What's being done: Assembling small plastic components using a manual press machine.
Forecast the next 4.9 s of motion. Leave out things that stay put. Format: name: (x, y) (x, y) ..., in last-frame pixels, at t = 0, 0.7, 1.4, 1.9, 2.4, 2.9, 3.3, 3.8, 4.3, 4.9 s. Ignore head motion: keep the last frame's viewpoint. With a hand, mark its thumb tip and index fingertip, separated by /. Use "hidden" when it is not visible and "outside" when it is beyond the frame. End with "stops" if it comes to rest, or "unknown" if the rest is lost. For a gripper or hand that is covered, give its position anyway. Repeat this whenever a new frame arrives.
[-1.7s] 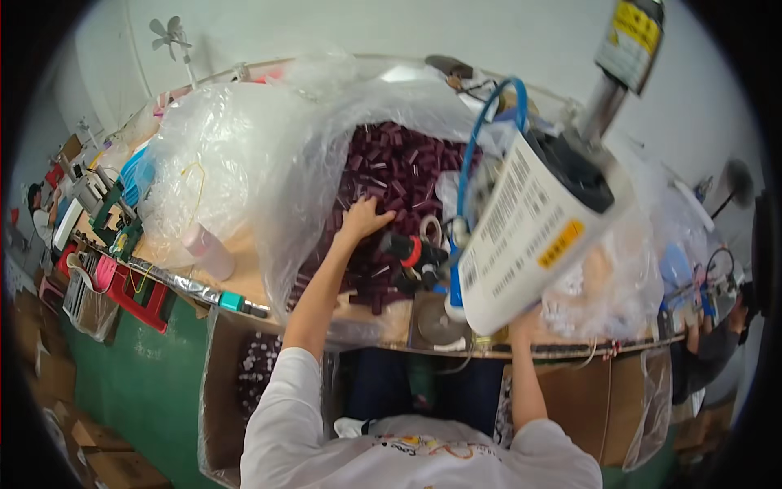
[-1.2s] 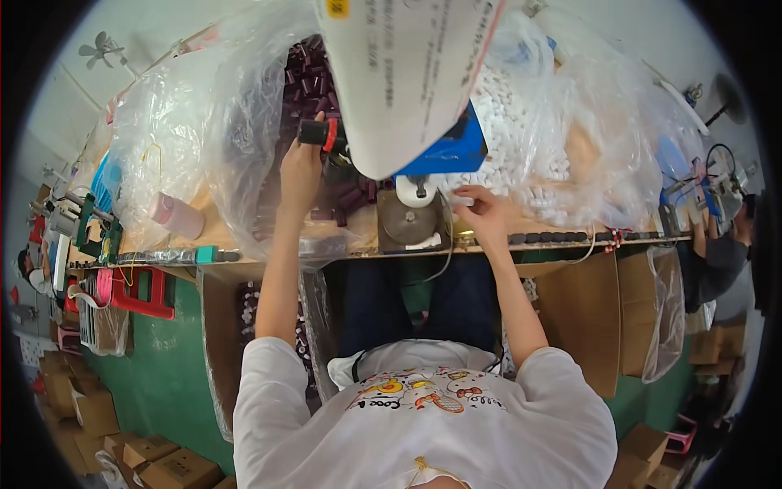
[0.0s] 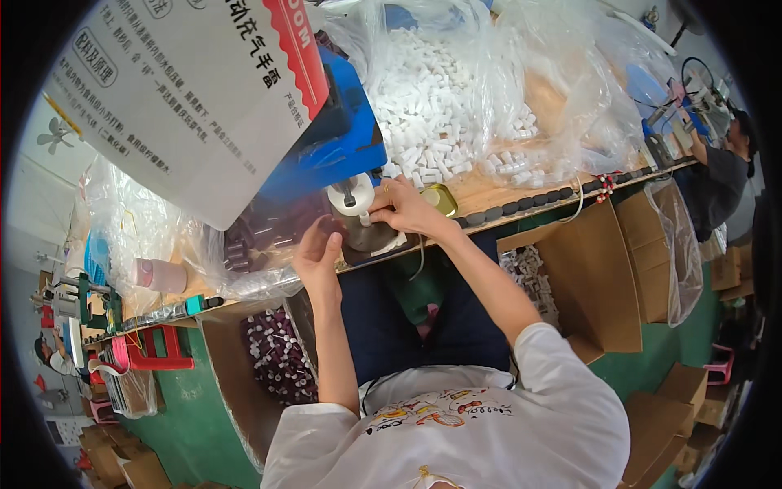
purple plastic tube: (330, 227) (358, 224) (362, 230) (361, 230) hidden hidden hidden hidden hidden hidden
white plastic insert: hidden hidden hidden hidden hidden (450, 164) (431, 177) (405, 196) (375, 218) hidden
left hand: (339, 232)/(326, 214) (370, 223)/(361, 212) (378, 222)/(364, 218) (378, 223)/(367, 214) (374, 239)/(343, 208) (329, 295)/(314, 287) (294, 219)/(280, 220) (316, 231)/(300, 209) (366, 221)/(355, 204) (373, 227)/(365, 212)
right hand: (372, 222)/(371, 212) (509, 146)/(510, 141) (461, 183)/(461, 177) (380, 209)/(370, 198) (452, 167)/(453, 159) (451, 170)/(454, 162) (370, 217)/(373, 205) (365, 221)/(366, 206) (507, 162)/(513, 160) (431, 195)/(428, 185)

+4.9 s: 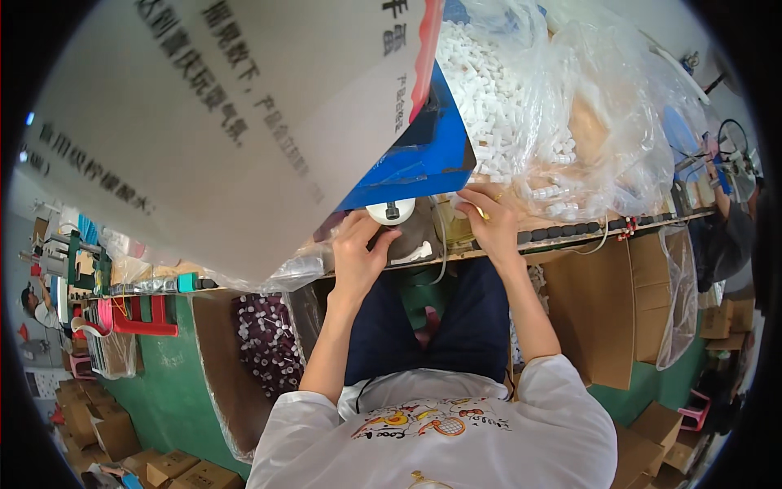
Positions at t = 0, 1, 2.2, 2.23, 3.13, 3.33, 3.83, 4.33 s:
purple plastic tube: hidden hidden (342, 247) (344, 242) (343, 239) (342, 241) (377, 231) (383, 229)
left hand: (394, 232)/(389, 216) (554, 340)/(562, 300) (364, 229)/(361, 218) (368, 227)/(364, 215) (366, 245)/(346, 211) (345, 244)/(342, 225) (396, 229)/(384, 211) (393, 230)/(387, 214)
right hand: (460, 207)/(458, 196) (520, 180)/(510, 180) (401, 228)/(394, 214) (400, 228)/(393, 214) (441, 222)/(440, 211) (396, 226)/(395, 209) (453, 208)/(450, 195) (414, 206)/(412, 190)

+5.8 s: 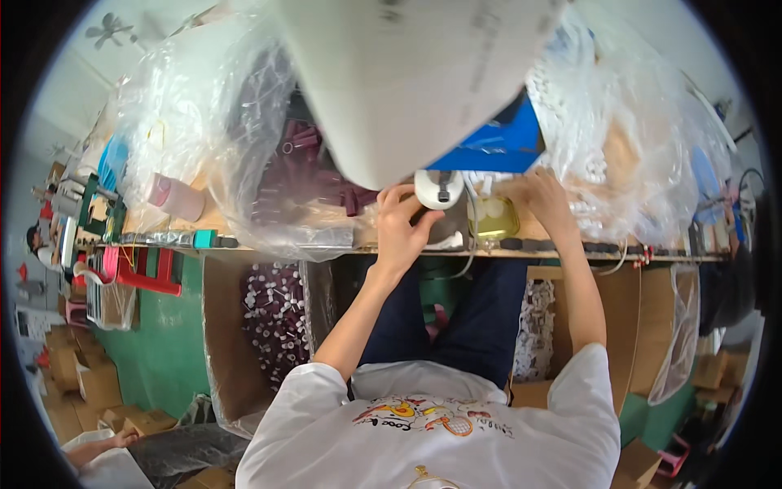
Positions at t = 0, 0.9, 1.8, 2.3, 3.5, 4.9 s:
left hand: (438, 214)/(430, 195) (332, 203)/(320, 190) (422, 216)/(415, 199) (428, 214)/(418, 200) stops
right hand: (524, 191)/(522, 183) (541, 214)/(538, 200) (577, 155)/(602, 155) (515, 114)/(537, 98) (594, 168)/(593, 157) (505, 187)/(503, 170)

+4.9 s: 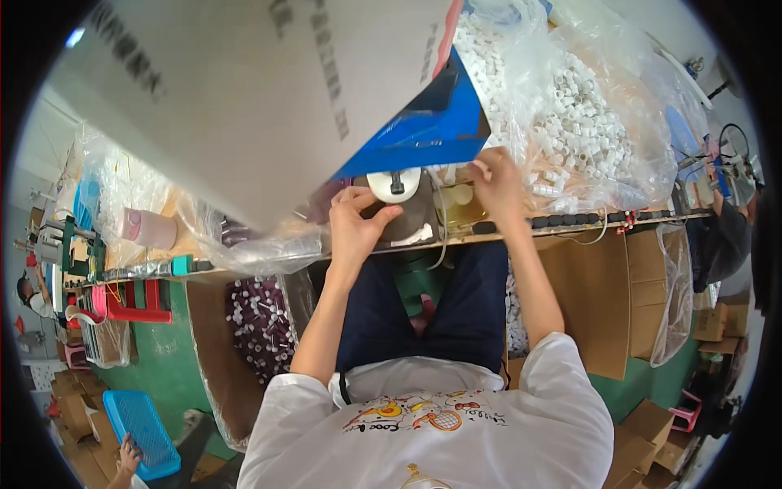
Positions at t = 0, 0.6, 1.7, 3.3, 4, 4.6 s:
white plastic insert: hidden hidden hidden (488, 188) (382, 206) (397, 204)
left hand: (394, 211)/(385, 196) (397, 213)/(386, 200) (394, 215)/(389, 200) (398, 212)/(386, 196) (303, 203)/(285, 198) (384, 205)/(376, 183)
right hand: (470, 171)/(465, 154) (492, 164)/(490, 153) (421, 205)/(418, 188) (470, 186)/(470, 178) (378, 210)/(390, 196) (526, 174)/(523, 167)

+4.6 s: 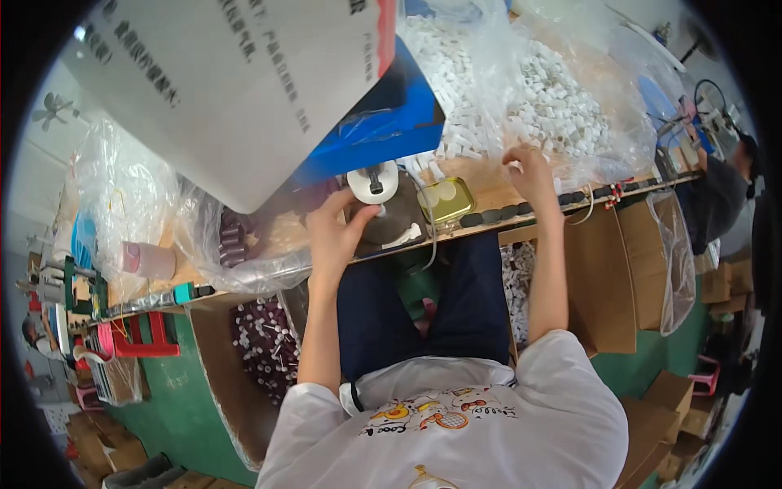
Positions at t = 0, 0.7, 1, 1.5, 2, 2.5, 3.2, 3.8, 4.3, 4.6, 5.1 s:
white plastic cap: hidden (505, 179) (532, 175) hidden hidden hidden hidden hidden hidden hidden hidden
purple plastic tube: hidden hidden hidden hidden hidden hidden hidden (361, 219) (340, 214) (358, 223) (364, 225)
white plastic cap: hidden hidden hidden hidden hidden hidden hidden (537, 147) (441, 194) (434, 187) hidden
left hand: (368, 212)/(358, 193) (387, 219)/(375, 203) (382, 221)/(374, 206) (386, 219)/(376, 205) (375, 234)/(351, 205) (353, 210)/(343, 199) (311, 234)/(314, 215) (380, 219)/(372, 202) (346, 212)/(333, 199) (379, 219)/(371, 202) (381, 217)/(369, 202)
right hand: (502, 164)/(498, 157) (508, 180)/(503, 167) (505, 171)/(505, 160) (395, 196)/(390, 183) (435, 167)/(442, 168) (399, 187)/(395, 181) (367, 219)/(361, 210) (534, 142)/(536, 141) (453, 193)/(449, 185) (439, 190)/(438, 182) (408, 196)/(396, 185)

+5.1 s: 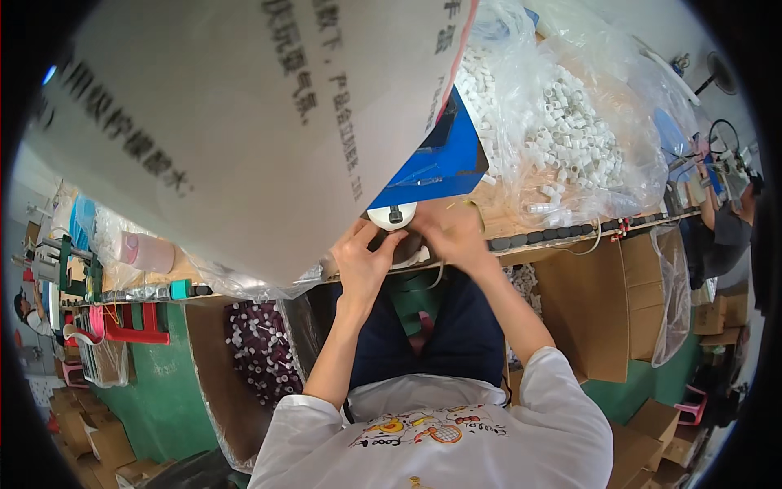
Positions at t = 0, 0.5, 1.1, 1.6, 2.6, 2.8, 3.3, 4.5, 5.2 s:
purple plastic tube: (378, 240) (363, 255) (344, 275) hidden hidden hidden hidden hidden hidden
white plastic cap: hidden hidden hidden hidden (599, 257) (558, 312) hidden hidden hidden
white plastic cap: hidden hidden hidden hidden hidden (559, 218) (550, 192) hidden hidden
left hand: (395, 233)/(386, 216) (402, 254)/(380, 216) (351, 291)/(341, 273) (329, 216)/(322, 210) (389, 232)/(383, 213) (391, 233)/(383, 215) (397, 236)/(389, 220) (402, 240)/(389, 213) (336, 225)/(325, 217)
right hand: (427, 215)/(417, 203) (492, 182)/(492, 170) (401, 226)/(401, 214) (458, 203)/(458, 191) (593, 253)/(599, 245) (566, 223)/(566, 207) (536, 182)/(538, 175) (466, 173)/(469, 163) (390, 225)/(390, 208)

